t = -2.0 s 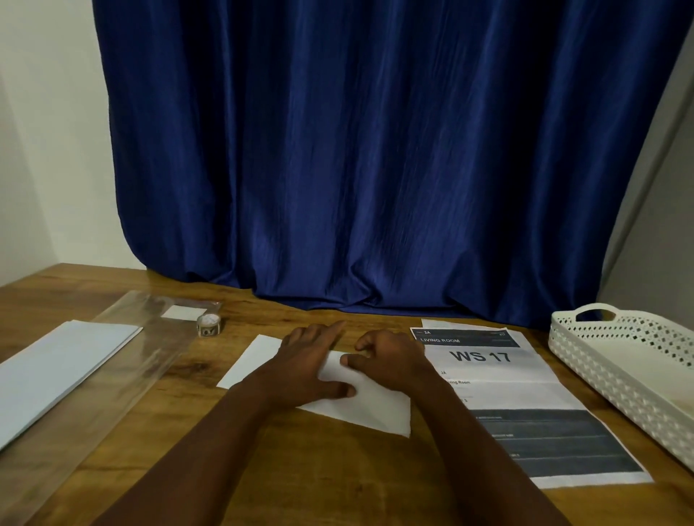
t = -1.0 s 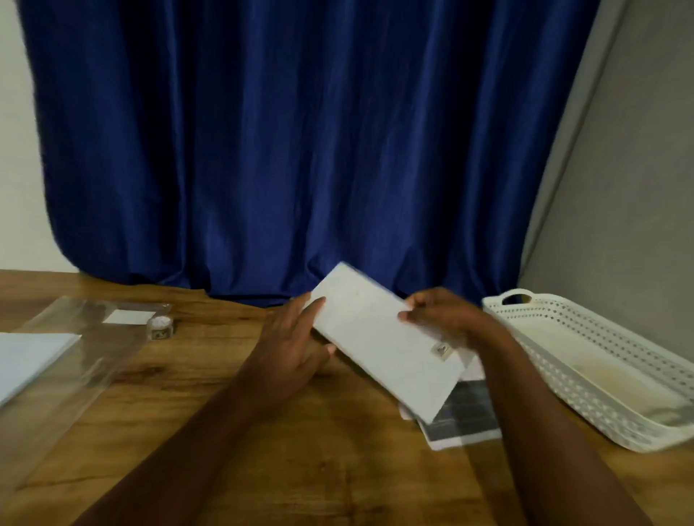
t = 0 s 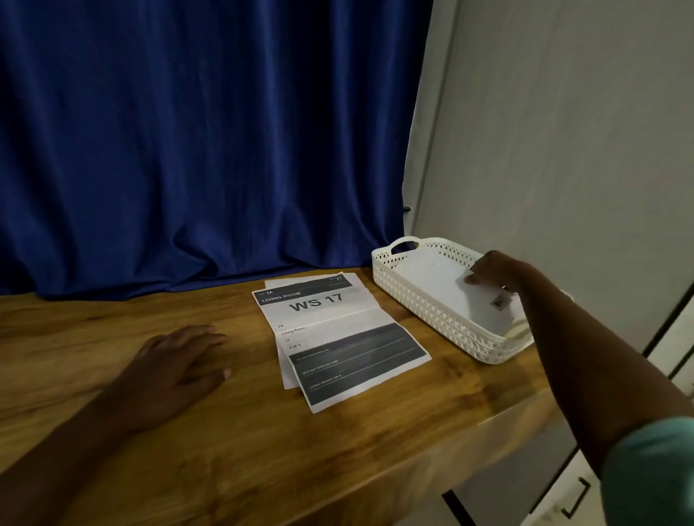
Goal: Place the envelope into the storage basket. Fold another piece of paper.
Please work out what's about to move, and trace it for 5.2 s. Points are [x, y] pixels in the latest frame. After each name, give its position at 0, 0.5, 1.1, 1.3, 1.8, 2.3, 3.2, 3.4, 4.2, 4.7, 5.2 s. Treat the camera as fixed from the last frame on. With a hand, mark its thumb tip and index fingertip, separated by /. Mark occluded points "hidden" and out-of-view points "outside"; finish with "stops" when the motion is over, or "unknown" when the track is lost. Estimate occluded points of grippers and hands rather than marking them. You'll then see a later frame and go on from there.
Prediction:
white envelope: [455, 289] [419, 284] stops
paper sheet printed WS 17: [336, 334] [336, 334] [324, 336] [297, 333] [178, 332] [178, 334] [174, 368] [176, 374] [177, 370] [174, 348] [178, 351]
left hand: [223, 374]/[229, 339] [222, 372]/[229, 336] [228, 370]/[229, 334] [220, 350]/[215, 313] [116, 298]/[128, 294] [112, 342]/[116, 314] [172, 341]/[180, 308] [174, 353]/[167, 320] [152, 332]/[146, 318] [167, 338]/[170, 320] [172, 354]/[167, 321]
right hand: [465, 274]/[474, 276] [344, 289]/[350, 293] [344, 311]/[367, 282] [332, 298]/[338, 293] [226, 293]/[218, 281] [237, 306]/[224, 291] [183, 329]/[174, 298] [166, 347]/[180, 314] [192, 338]/[196, 306] [195, 334]/[201, 325] [189, 353]/[196, 320]

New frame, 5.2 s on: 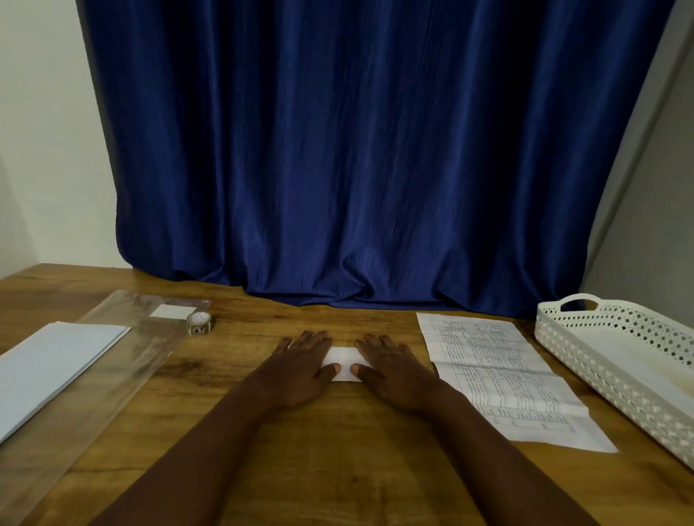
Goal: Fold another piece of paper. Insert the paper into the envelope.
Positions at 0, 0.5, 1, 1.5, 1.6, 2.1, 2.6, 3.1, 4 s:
paper sheet printed WS 17: [345, 363] [344, 368] [343, 365] [349, 371] [350, 360] [371, 321] [360, 358] [361, 363] [368, 374]
white envelope: [42, 370] [42, 370] [42, 370] [42, 370] [42, 370] [42, 370] [42, 370] [9, 397] [238, 263]
left hand: [338, 364]/[333, 332] [336, 368]/[334, 344] [337, 360]/[329, 330] [347, 366]/[337, 341] [338, 341]/[331, 309] [317, 348]/[311, 334] [233, 345]/[239, 333] [65, 388]/[31, 374] [208, 258]/[213, 260]
right hand: [352, 368]/[356, 337] [347, 367]/[345, 333] [347, 360]/[359, 330] [348, 366]/[357, 350] [355, 349]/[369, 342] [376, 320]/[377, 322] [356, 345]/[356, 340] [360, 351]/[359, 337] [357, 338]/[364, 289]

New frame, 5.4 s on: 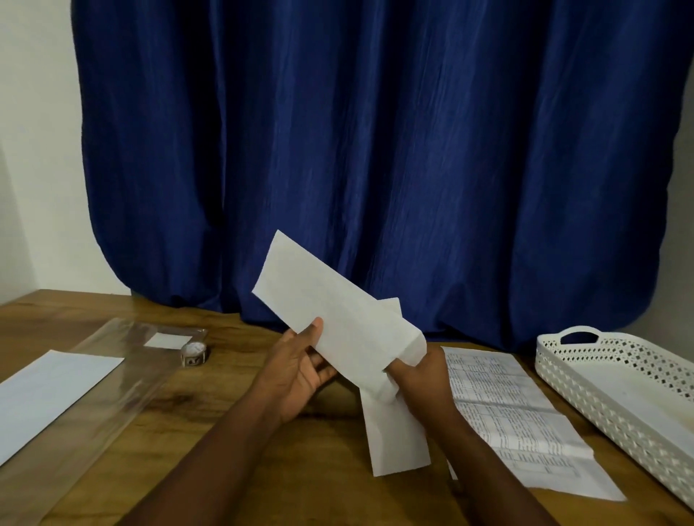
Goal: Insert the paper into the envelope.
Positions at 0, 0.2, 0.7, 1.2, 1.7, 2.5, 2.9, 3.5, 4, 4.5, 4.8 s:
paper sheet printed WS 17: [393, 395] [386, 388] [389, 383] [385, 385] [390, 377] [387, 374] [380, 392] [383, 411] [379, 422] [369, 420] [344, 387]
white envelope: [336, 314] [329, 324] [322, 343] [312, 348] [311, 347] [262, 328] [222, 327] [267, 319] [275, 321] [282, 332] [253, 329]
left hand: [324, 322]/[323, 315] [318, 305]/[349, 327] [323, 310]/[344, 330] [283, 294]/[317, 317] [275, 294]/[303, 317] [271, 294]/[274, 318] [242, 290]/[241, 314] [301, 299]/[278, 314] [311, 304]/[273, 316] [311, 314]/[271, 335] [285, 305]/[244, 338]
right hand: [388, 362]/[387, 365] [369, 364]/[361, 350] [363, 368]/[369, 347] [356, 369]/[363, 356] [380, 355]/[375, 342] [366, 355]/[371, 312] [362, 357]/[363, 331] [357, 369]/[364, 357] [350, 384]/[377, 362] [344, 381]/[374, 350] [385, 437]/[386, 407]

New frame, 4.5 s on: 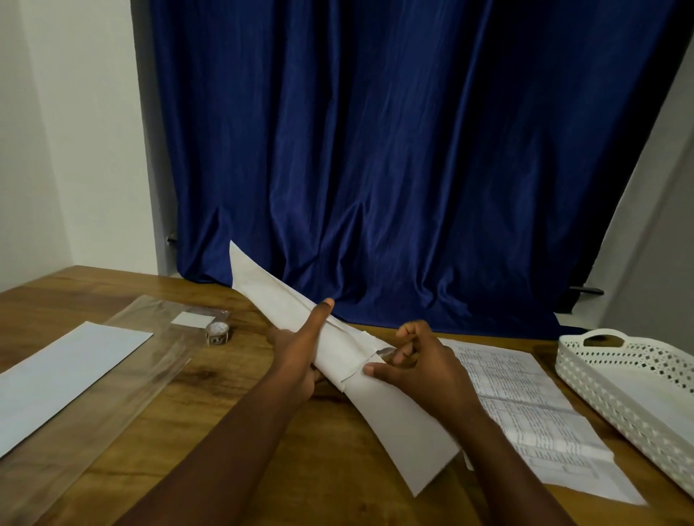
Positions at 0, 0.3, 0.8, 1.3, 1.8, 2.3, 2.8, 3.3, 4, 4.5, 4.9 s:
paper sheet printed WS 17: [387, 406] [363, 373] [360, 322] [390, 336] hidden hidden hidden hidden hidden hidden hidden
white envelope: [304, 317] [276, 312] [262, 307] [317, 308] [324, 315] [307, 306] [365, 289] [348, 376] [361, 434] [367, 438] [359, 453]
left hand: [334, 300]/[292, 319] [309, 289]/[267, 320] [281, 268]/[292, 293] [327, 284]/[338, 292] [334, 290]/[346, 297] [307, 276]/[331, 288] [310, 270]/[327, 290] [330, 310]/[313, 296] [355, 356]/[357, 329] [368, 342]/[363, 348] [385, 371]/[374, 346]
right hand: [364, 366]/[395, 338] [402, 424]/[403, 395] [407, 330]/[411, 320] [384, 342]/[382, 336] [384, 346]/[383, 348] [378, 350]/[402, 313] [422, 313]/[426, 309] [413, 341]/[418, 344] [389, 354]/[388, 339] [394, 345]/[391, 350] [389, 361]/[383, 370]

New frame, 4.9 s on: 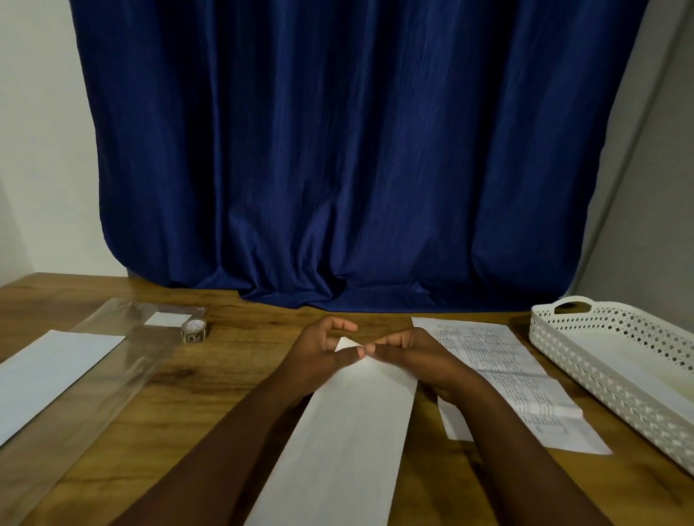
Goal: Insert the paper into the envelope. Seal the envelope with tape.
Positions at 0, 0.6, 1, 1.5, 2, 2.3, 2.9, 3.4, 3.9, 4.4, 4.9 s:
white envelope: [343, 434] [350, 336] [326, 327] [311, 351] [305, 364] stops
small patterned tape roll: [194, 331] [194, 331] [194, 331] [194, 331] [194, 331] [194, 331] [266, 323] [332, 315] [351, 328] [357, 328] [283, 306]
left hand: [365, 352]/[354, 330] [311, 334]/[304, 311] [301, 333]/[288, 307] [351, 351]/[316, 323] [351, 376]/[336, 354] [320, 336]/[311, 325] [200, 327]/[195, 320] [339, 316]/[325, 290] [360, 335]/[347, 309] [353, 350]/[354, 315] [294, 318]/[285, 292]
right hand: [368, 342]/[363, 352] [428, 302]/[424, 303] [401, 329]/[401, 327] [395, 360]/[388, 356] [385, 357]/[374, 358] [380, 356]/[372, 358] [374, 354]/[367, 352] [370, 324]/[364, 316] [364, 328]/[360, 317] [375, 326]/[371, 323] [387, 315]/[383, 316]

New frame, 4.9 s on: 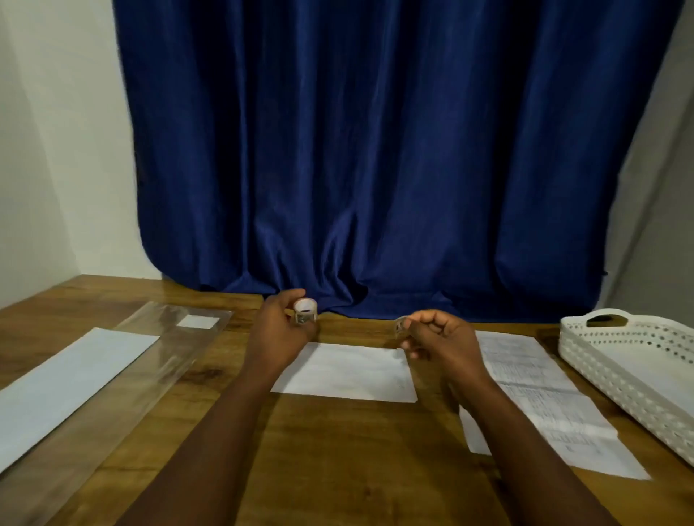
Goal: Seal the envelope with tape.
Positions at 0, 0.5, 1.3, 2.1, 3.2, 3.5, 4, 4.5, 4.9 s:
white envelope: [331, 371] [331, 371] [331, 387] stops
small patterned tape roll: [306, 311] [241, 331] stops
small piece of patterned tape: [401, 324] [395, 333] [403, 364] [401, 382] stops
left hand: [316, 324]/[308, 297] [240, 329]/[228, 326] [393, 411]/[387, 373] [394, 413]/[405, 376] [396, 413]/[404, 382] [396, 413]/[406, 376] [396, 415]/[399, 380] [397, 414]/[408, 378] [397, 415]/[408, 389]
right hand: [408, 323]/[404, 324] [403, 330]/[400, 329] [406, 353]/[403, 354] [399, 374]/[397, 376] [390, 375]/[407, 363] [399, 364]/[407, 363] [402, 371]/[406, 363] [392, 375]/[406, 360] [393, 365]/[410, 359]

